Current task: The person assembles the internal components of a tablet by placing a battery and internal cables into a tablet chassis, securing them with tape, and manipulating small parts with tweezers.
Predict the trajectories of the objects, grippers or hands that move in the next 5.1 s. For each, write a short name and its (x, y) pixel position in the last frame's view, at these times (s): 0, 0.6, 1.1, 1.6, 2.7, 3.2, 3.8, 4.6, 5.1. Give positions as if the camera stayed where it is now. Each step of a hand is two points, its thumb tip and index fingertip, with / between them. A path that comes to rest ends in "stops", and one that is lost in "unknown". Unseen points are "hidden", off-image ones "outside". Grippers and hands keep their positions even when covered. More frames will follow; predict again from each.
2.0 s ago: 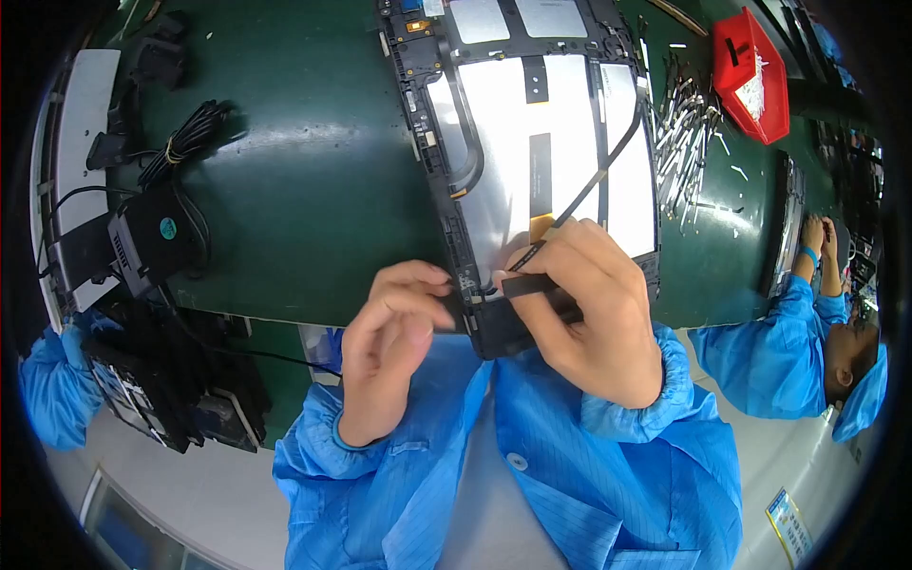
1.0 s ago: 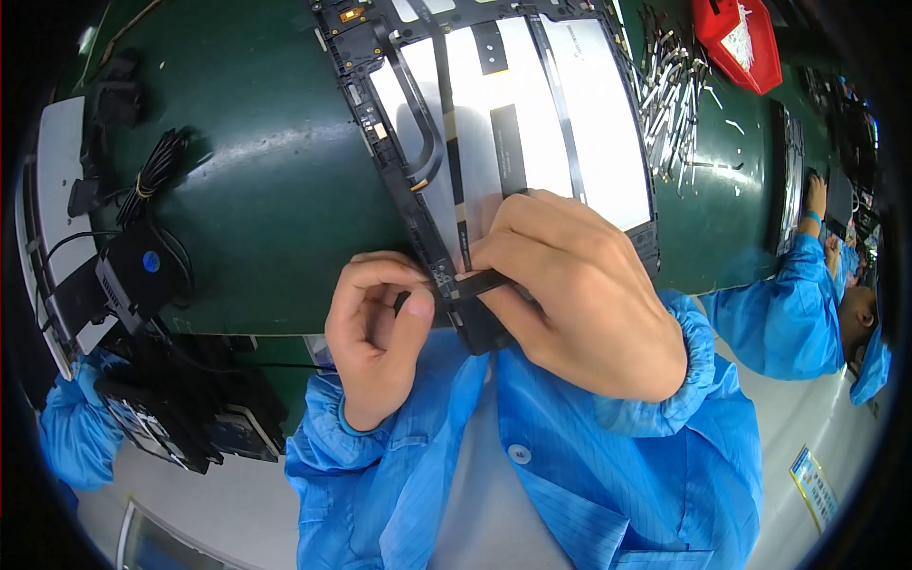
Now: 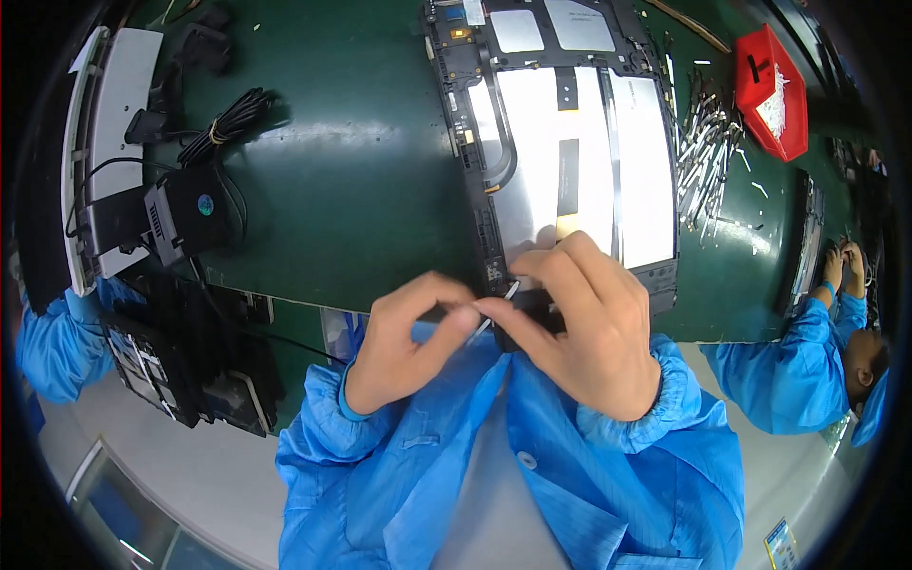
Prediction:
thin black flex cable: (487, 322) (528, 315) (516, 382) (438, 359) (515, 249) (518, 234) (534, 202) (533, 197) (533, 176)
flat black pry tool: (560, 305) (612, 334) (584, 371) hidden hidden hidden hidden hidden hidden
left hand: (472, 316)/(471, 306) (515, 326)/(515, 304) (494, 301)/(487, 270) (493, 308)/(484, 308) (515, 230)/(519, 208) (523, 219)/(532, 200) (523, 194)/(532, 184) (531, 186)/(531, 180) (511, 259)/(521, 177)
right hand: (506, 313)/(522, 280) (530, 328)/(538, 304) (554, 346)/(538, 321) (799, 113)/(801, 105) (545, 312)/(535, 279) (541, 317)/(533, 284) (542, 320)/(532, 291) stops

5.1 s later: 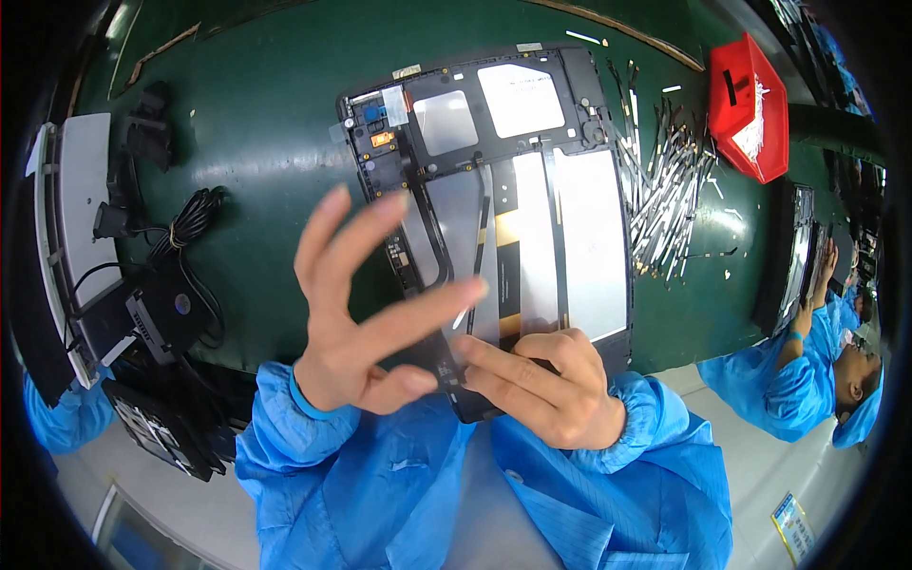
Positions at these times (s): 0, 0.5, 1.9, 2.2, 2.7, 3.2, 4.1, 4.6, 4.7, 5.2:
black tablet chassis with silver panel: (499, 221) (499, 221) (479, 227) (482, 227) outside outside hidden hidden hidden hidden
thin black flex cable: (480, 249) (476, 247) (454, 267) hidden hidden hidden hidden hidden hidden hidden
thin black flex cable: hidden hidden hidden hidden hidden hidden (676, 284) (586, 289) (580, 282) (525, 257)
flat black pry tool: hidden hidden (645, 323) (649, 330) (681, 358) (674, 316) hidden hidden hidden (506, 334)
left hand: (443, 386)/(458, 279) (484, 359)/(472, 230) (422, 368)/(360, 285) (462, 409)/(382, 319) outside outside (423, 383)/(415, 344) (435, 419)/(429, 354) (412, 416)/(431, 372) (440, 357)/(433, 334)
right hand: (492, 388)/(487, 373) (491, 392)/(485, 376) (589, 323)/(634, 252) (595, 338)/(624, 247) (660, 351)/(668, 315) (659, 298)/(665, 281) (682, 274)/(669, 276) (521, 351)/(530, 343) (511, 352)/(523, 342) (484, 336)/(493, 324)

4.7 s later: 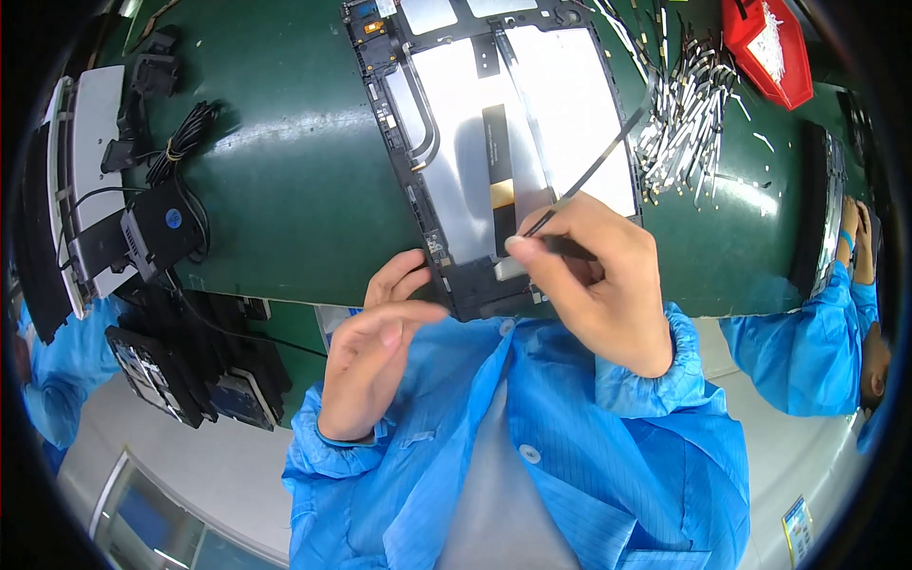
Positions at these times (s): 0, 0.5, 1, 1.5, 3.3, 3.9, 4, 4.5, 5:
thin black flex cable: (598, 164) (532, 137) (511, 142) (461, 145) (471, 274) (396, 298) (385, 302) (394, 203) (409, 186)
flat black pry tool: hidden (513, 228) (507, 236) (487, 248) (534, 280) hidden hidden hidden hidden
left hand: (399, 330)/(428, 282) (439, 263)/(430, 231) (431, 254)/(425, 218) (423, 254)/(426, 225) (466, 304)/(463, 272) (424, 266)/(420, 265) (430, 235)/(422, 228) (439, 201)/(437, 186) (441, 198)/(443, 186)
right hand: (519, 250)/(534, 239) (488, 232)/(499, 217) (486, 245)/(495, 227) (480, 253)/(480, 235) (484, 286)/(473, 257) (809, 63)/(806, 56) (806, 64)/(816, 50) (507, 270)/(494, 241) (514, 277)/(489, 240)

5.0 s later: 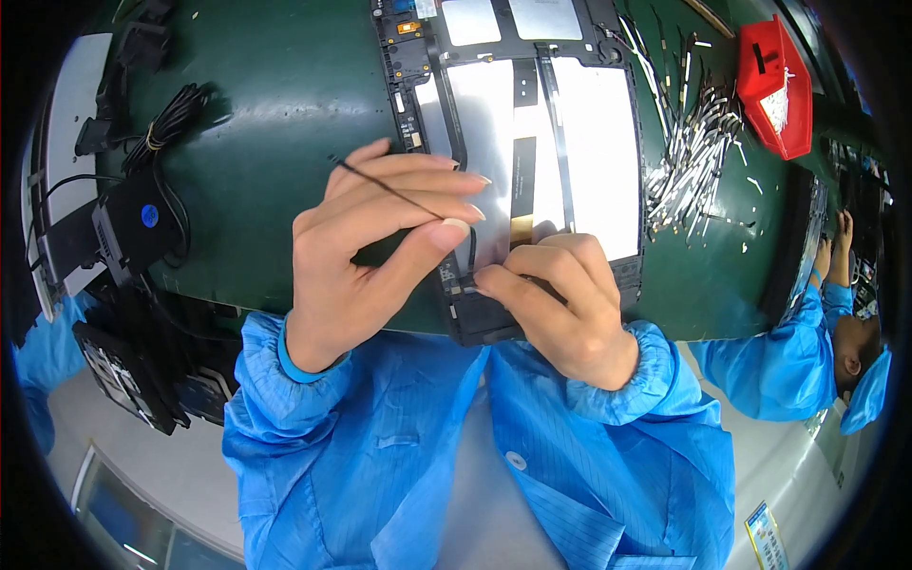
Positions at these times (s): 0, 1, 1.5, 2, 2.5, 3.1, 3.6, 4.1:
thin black flex cable: (420, 208) (491, 185) (487, 189) (483, 202) (491, 162) (491, 159) (491, 156) (475, 163)
left hand: (458, 228)/(460, 215) (487, 176)/(480, 172) (475, 180)/(477, 173) (485, 177)/(483, 171) (472, 268)/(465, 202) (484, 170)/(494, 100) (490, 168)/(490, 51) (466, 304)/(417, 223)
right hand: (514, 305)/(496, 270) (508, 311)/(495, 279) (506, 315)/(492, 281) (506, 310)/(496, 278) (507, 309)/(494, 277) (480, 346)/(499, 234) (475, 358)/(484, 266) (595, 241)/(630, 175)

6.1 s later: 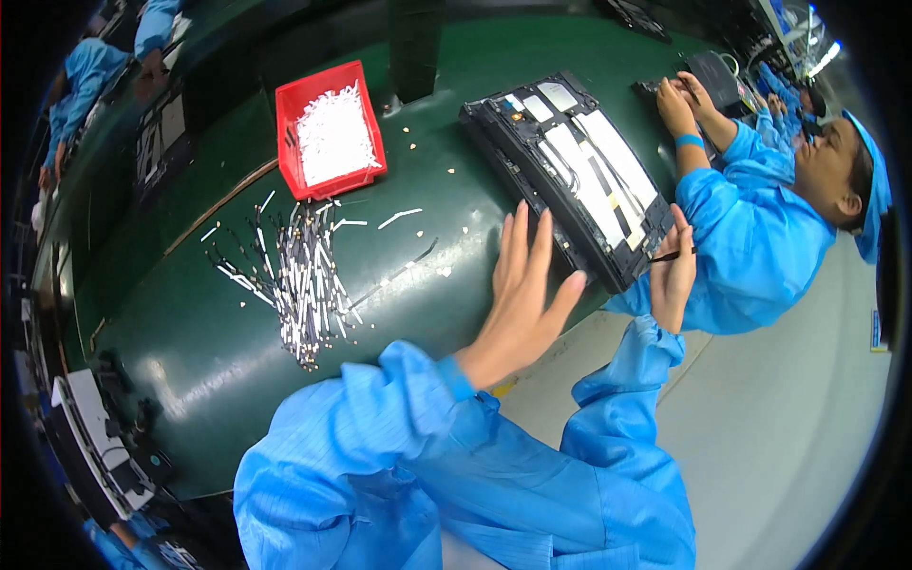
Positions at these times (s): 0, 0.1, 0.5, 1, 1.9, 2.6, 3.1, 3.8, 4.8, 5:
stack of tablet chassis: (573, 174) (569, 171) (568, 164) (578, 153) (334, 327) (223, 376) (232, 371) (210, 379) stops
thin black flex cable: hidden hidden hidden hidden hidden hidden (302, 293) (250, 276) (226, 433) (221, 395)
flat black pry tool: (670, 256) (665, 252) (671, 245) (649, 267) (531, 365) (373, 309) (316, 285) hidden hidden (231, 452)
left hand: (579, 284)/(542, 219) (597, 275)/(543, 209) (583, 242)/(518, 189) (583, 204)/(513, 170) (312, 504)/(286, 424) (223, 468)/(227, 442) (233, 464)/(222, 438) (223, 505)/(201, 482) (210, 498)/(226, 470) (223, 511)/(235, 469)
right hand: (699, 238)/(680, 218) (693, 225)/(673, 204) (684, 208)/(663, 192) (641, 152)/(623, 154) (496, 333)/(469, 277) (295, 296)/(307, 288) (299, 289)/(309, 286) (248, 289)/(260, 285) (227, 465)/(221, 460) (235, 454)/(224, 446)

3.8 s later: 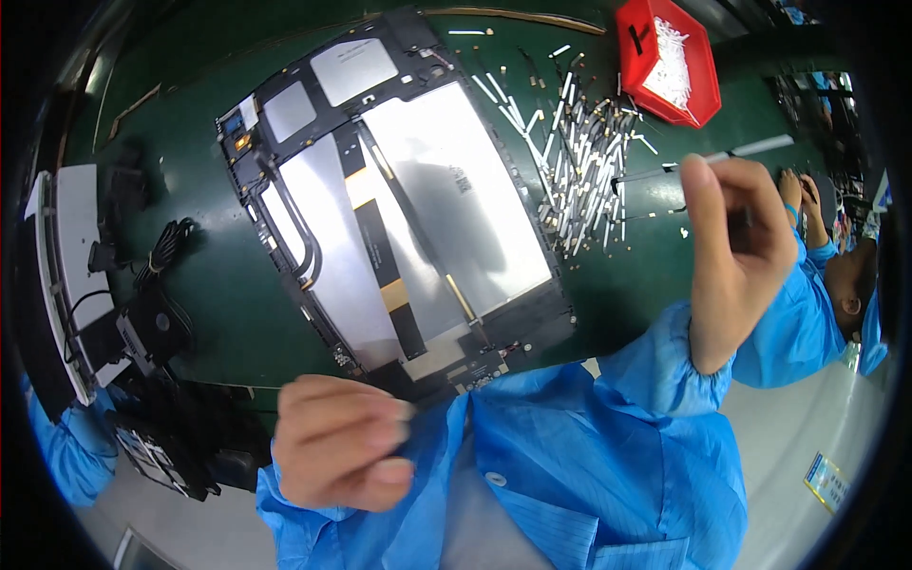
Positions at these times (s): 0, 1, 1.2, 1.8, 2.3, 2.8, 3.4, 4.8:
thin black flex cable: (705, 160) (475, 329) (464, 257) (451, 254) (426, 224) (391, 224) (358, 243) (370, 362)
flat black pry tool: hidden hidden (411, 354) (409, 371) (410, 358) (407, 350) (405, 352) (392, 364)
left hand: (429, 466)/(385, 424) (325, 432)/(353, 378) (350, 457)/(365, 375) (343, 398)/(369, 394) (365, 371)/(349, 354) (367, 362)/(343, 344) (365, 362)/(345, 342) (359, 361)/(326, 338)
right hand: (686, 164)/(696, 172) (405, 380)/(411, 373) (408, 357)/(398, 343) (408, 368)/(403, 350) (400, 361)/(403, 349) (403, 357)/(405, 348) (405, 361)/(400, 345) (413, 370)/(386, 350)

